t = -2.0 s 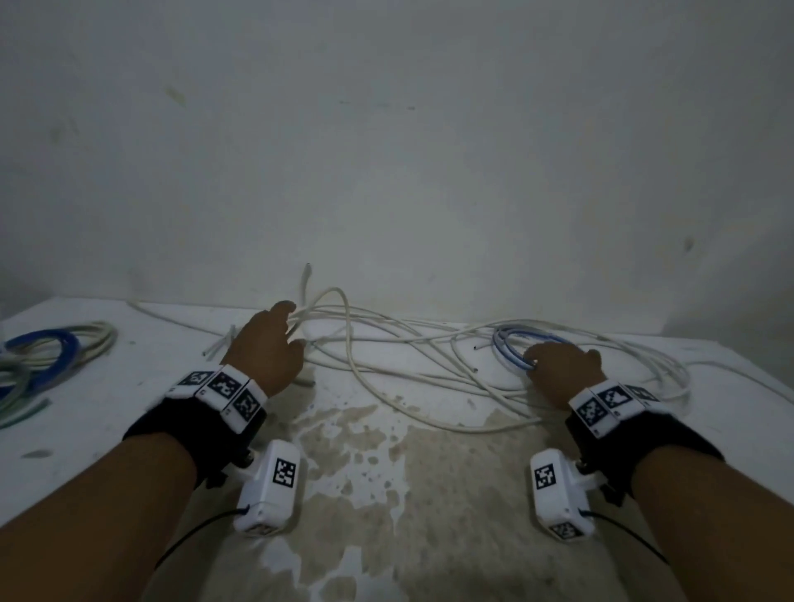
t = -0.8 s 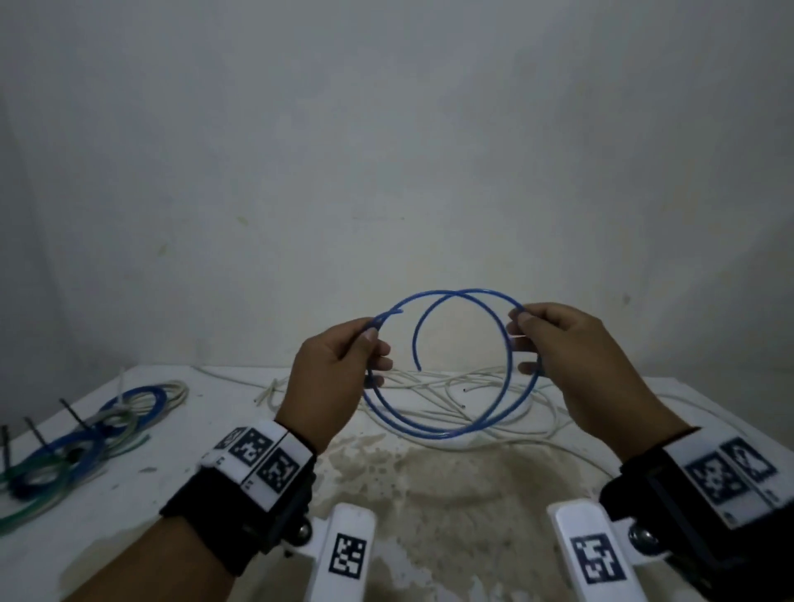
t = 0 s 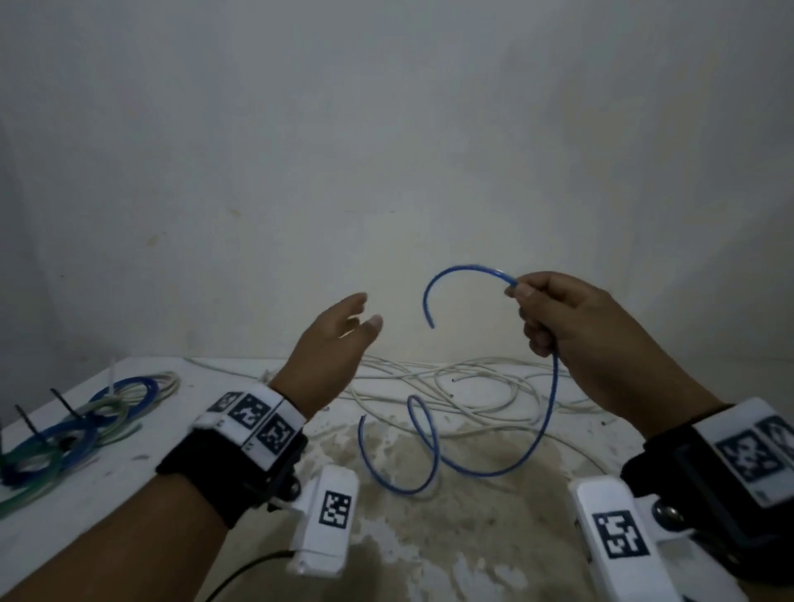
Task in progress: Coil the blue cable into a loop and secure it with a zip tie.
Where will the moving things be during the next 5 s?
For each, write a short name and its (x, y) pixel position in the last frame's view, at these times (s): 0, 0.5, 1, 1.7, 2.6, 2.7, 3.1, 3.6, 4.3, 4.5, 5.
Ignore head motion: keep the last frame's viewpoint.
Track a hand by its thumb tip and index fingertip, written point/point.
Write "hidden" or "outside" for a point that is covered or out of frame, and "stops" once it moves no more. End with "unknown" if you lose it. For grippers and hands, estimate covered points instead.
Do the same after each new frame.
blue cable: (471, 397) (432, 413) (396, 415) (390, 356) (395, 390) (401, 387) (394, 381) (369, 382) (306, 433) (305, 437) (324, 436)
left hand: (380, 309)/(372, 287) (308, 236)/(323, 237) (294, 273)/(313, 273) (348, 330)/(367, 328) (348, 327)/(375, 357) (352, 326)/(372, 357) (300, 321)/(304, 353) (231, 319)/(232, 345) (211, 322)/(225, 340) (246, 344)/(282, 351) (273, 350)/(304, 358)
right hand: (518, 286)/(505, 299) (435, 406)/(437, 402) (416, 401)/(381, 377) (441, 347)/(437, 375) (422, 337)/(452, 334) (409, 365)/(429, 373) (479, 330)/(466, 367) (470, 355)/(469, 391) (352, 360)/(386, 296) (283, 343)/(277, 310) (323, 325)/(317, 326)

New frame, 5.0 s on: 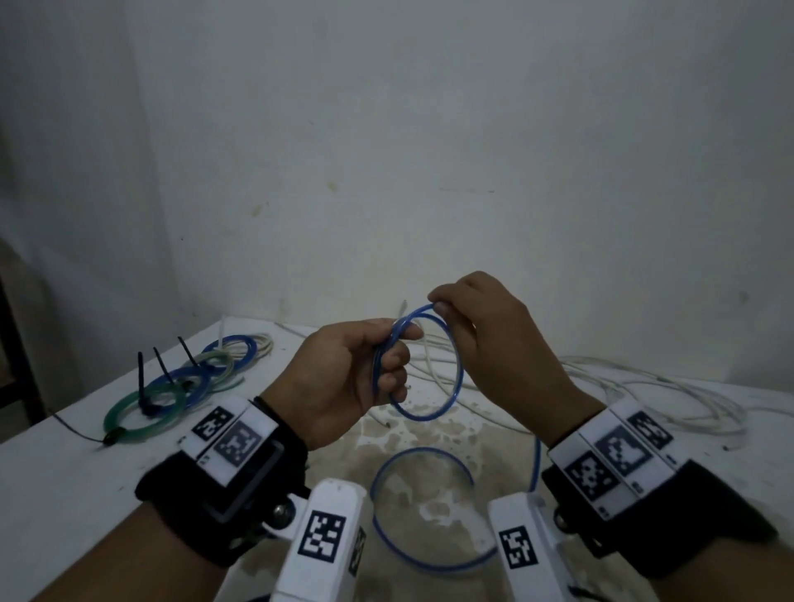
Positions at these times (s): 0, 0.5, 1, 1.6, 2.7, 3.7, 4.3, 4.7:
blue cable: (437, 416) (448, 418) (445, 426) (454, 425) (415, 373) (446, 361) (465, 373) (471, 406)
left hand: (390, 324)/(422, 335) (421, 335)/(442, 342) (417, 324)/(429, 354) (442, 342)/(468, 342) (333, 266)/(341, 277) (432, 340)/(438, 360) (454, 362)/(479, 392) (482, 360)/(501, 384)
right hand: (441, 303)/(431, 303) (449, 296)/(434, 298) (452, 319)/(438, 324) (469, 318)/(449, 314) (498, 409)/(486, 405) (444, 373)/(449, 404) (463, 331)/(476, 359) (474, 331)/(475, 382)

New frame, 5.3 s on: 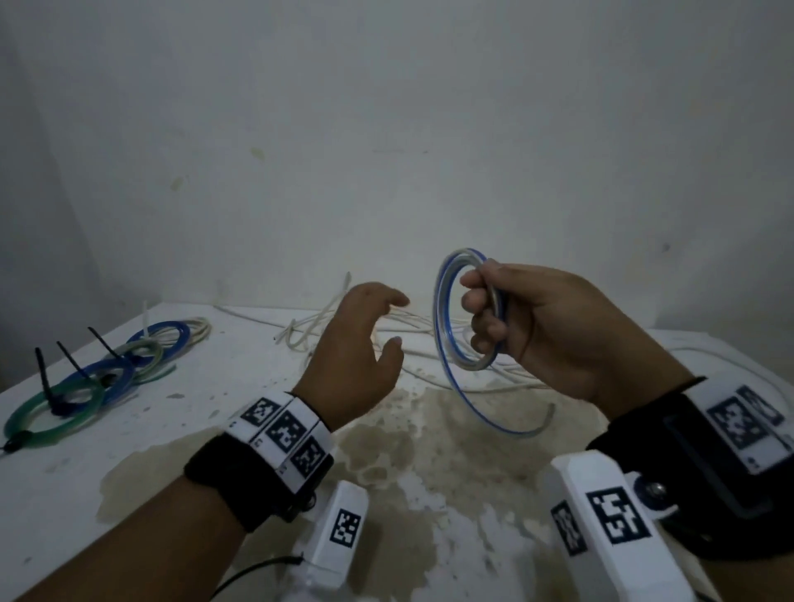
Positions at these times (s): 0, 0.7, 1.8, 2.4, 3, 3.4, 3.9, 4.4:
blue cable: (471, 325) (512, 305) (461, 337) (440, 356) (458, 365) (474, 384) (527, 431) (575, 486)
left hand: (400, 334)/(414, 302) (422, 377)/(435, 386) (471, 363)/(480, 345) (444, 341)/(451, 356) (446, 318)/(431, 319) (434, 310)/(455, 342) (496, 367)/(517, 394) (541, 414)/(563, 435)
right hand: (484, 262)/(464, 281) (573, 240)/(560, 243) (475, 302)/(453, 310) (450, 317)/(412, 343) (456, 340)/(445, 372) (508, 344)/(468, 349) (552, 375)/(528, 376) (585, 420)/(556, 429)

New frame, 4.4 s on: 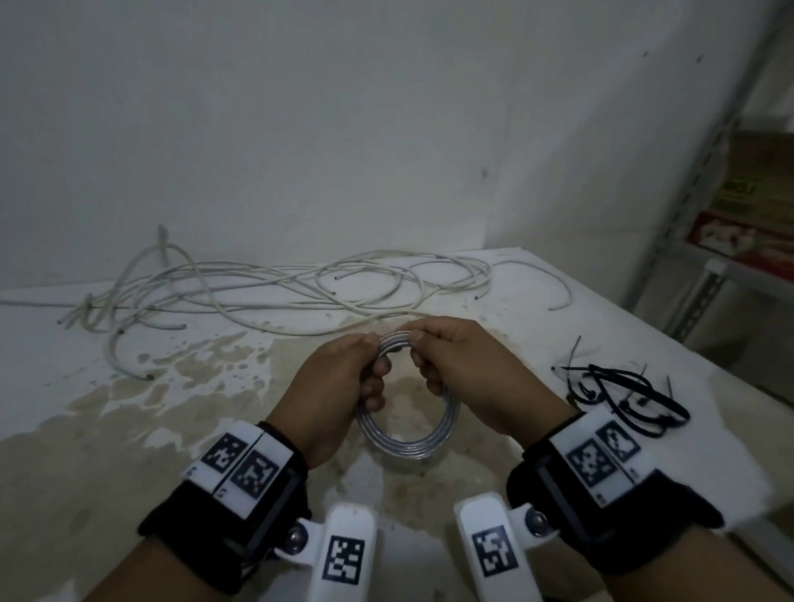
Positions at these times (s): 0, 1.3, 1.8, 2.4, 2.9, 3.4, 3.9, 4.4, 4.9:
blue cable: (407, 393) (368, 392) (366, 390) (318, 370) (311, 368) (300, 382) (297, 392) (306, 399) (306, 400)
black zip tie: hidden (593, 417) (595, 355) (349, 387) (259, 319) (252, 323) (281, 344) (307, 335) (316, 345)
left hand: (372, 336)/(394, 351) (324, 360)/(331, 366) (323, 362)/(336, 361) (268, 345)/(281, 327) (269, 338)/(287, 326) (274, 329)/(277, 323) (273, 337)/(278, 304) (288, 342)/(301, 312) (291, 347)/(310, 320)
right hand: (410, 333)/(387, 347) (560, 403)/(585, 395) (565, 335)/(592, 344) (367, 341)/(366, 356) (304, 325)/(298, 331) (280, 328)/(275, 331) (299, 314)/(291, 297) (300, 309)/(290, 296) (303, 322)/(298, 316)

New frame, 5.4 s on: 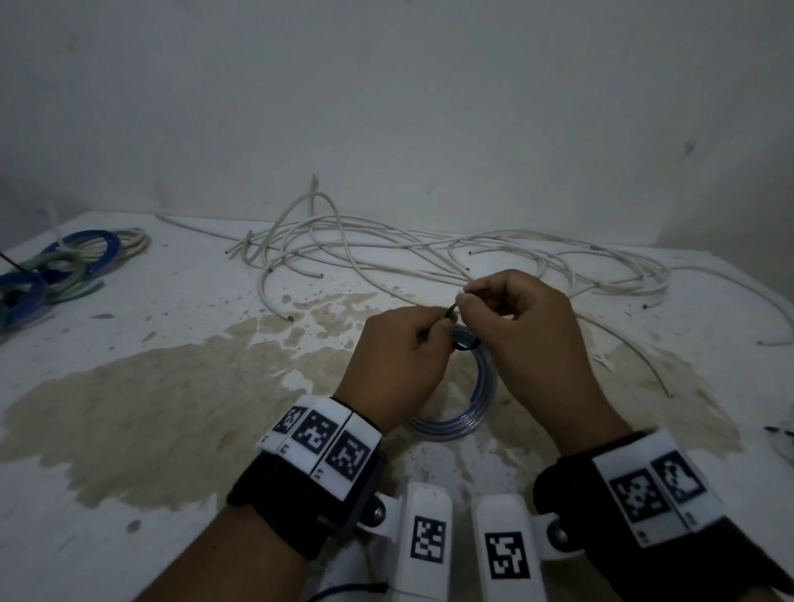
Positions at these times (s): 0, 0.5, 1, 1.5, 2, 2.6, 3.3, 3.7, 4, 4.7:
blue cable: (448, 382) (450, 385) (447, 379) (462, 390) (454, 387) (467, 389) (478, 399) (422, 314) (410, 306) (85, 363)
black zip tie: (459, 323) (466, 320) (459, 324) (464, 316) (462, 307) (456, 324) (475, 280) (346, 263) (333, 268) outside
left hand: (445, 315)/(459, 337) (446, 318)/(464, 337) (443, 315)/(466, 334) (448, 303)/(465, 304) (456, 317)/(461, 316) (440, 320)/(450, 335) (466, 324)/(470, 326) (370, 284)/(380, 269) (330, 288)/(361, 276) outside
right hand: (462, 294)/(460, 293) (456, 302)/(461, 320) (452, 298)/(453, 308) (458, 295)/(458, 300) (473, 286)/(465, 293) (464, 308)/(451, 308) (470, 294)/(465, 303) (450, 299)/(440, 323) (438, 280)/(431, 311) (44, 296)/(37, 328)

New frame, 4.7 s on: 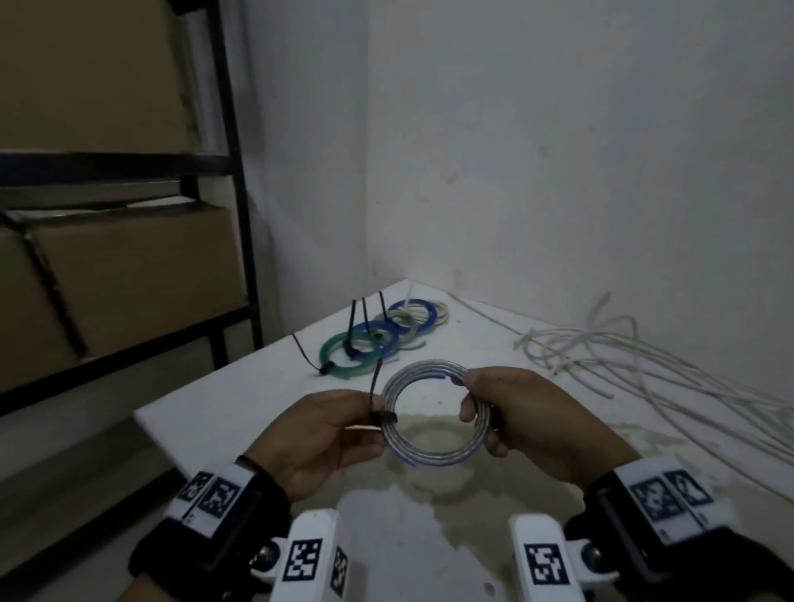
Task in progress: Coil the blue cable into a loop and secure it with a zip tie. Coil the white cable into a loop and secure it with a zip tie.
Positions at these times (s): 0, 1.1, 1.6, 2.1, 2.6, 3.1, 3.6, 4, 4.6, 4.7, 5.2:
blue cable: (433, 412) (329, 371) stops
black zip tie: (375, 397) (294, 362) (283, 366) (287, 369) hidden hidden hidden hidden hidden hidden hidden
white cable: (682, 432) (682, 432) (682, 432) (682, 432) (682, 432) (682, 432) (767, 420) (741, 475) (734, 542) (680, 493) (750, 469)
left hand: (381, 408)/(392, 408) (288, 385)/(297, 389) (271, 375)/(281, 380) (257, 337)/(263, 337) (612, 408)/(631, 419) (680, 454)/(686, 457) (728, 372)/(765, 378) (615, 280)/(637, 282) outside (778, 380)/outside (778, 331)/outside
right hand: (467, 369)/(450, 388) (521, 382)/(484, 400) (523, 383)/(485, 400) (568, 377)/(540, 392) outside outside outside outside outside outside (773, 565)/(751, 503)

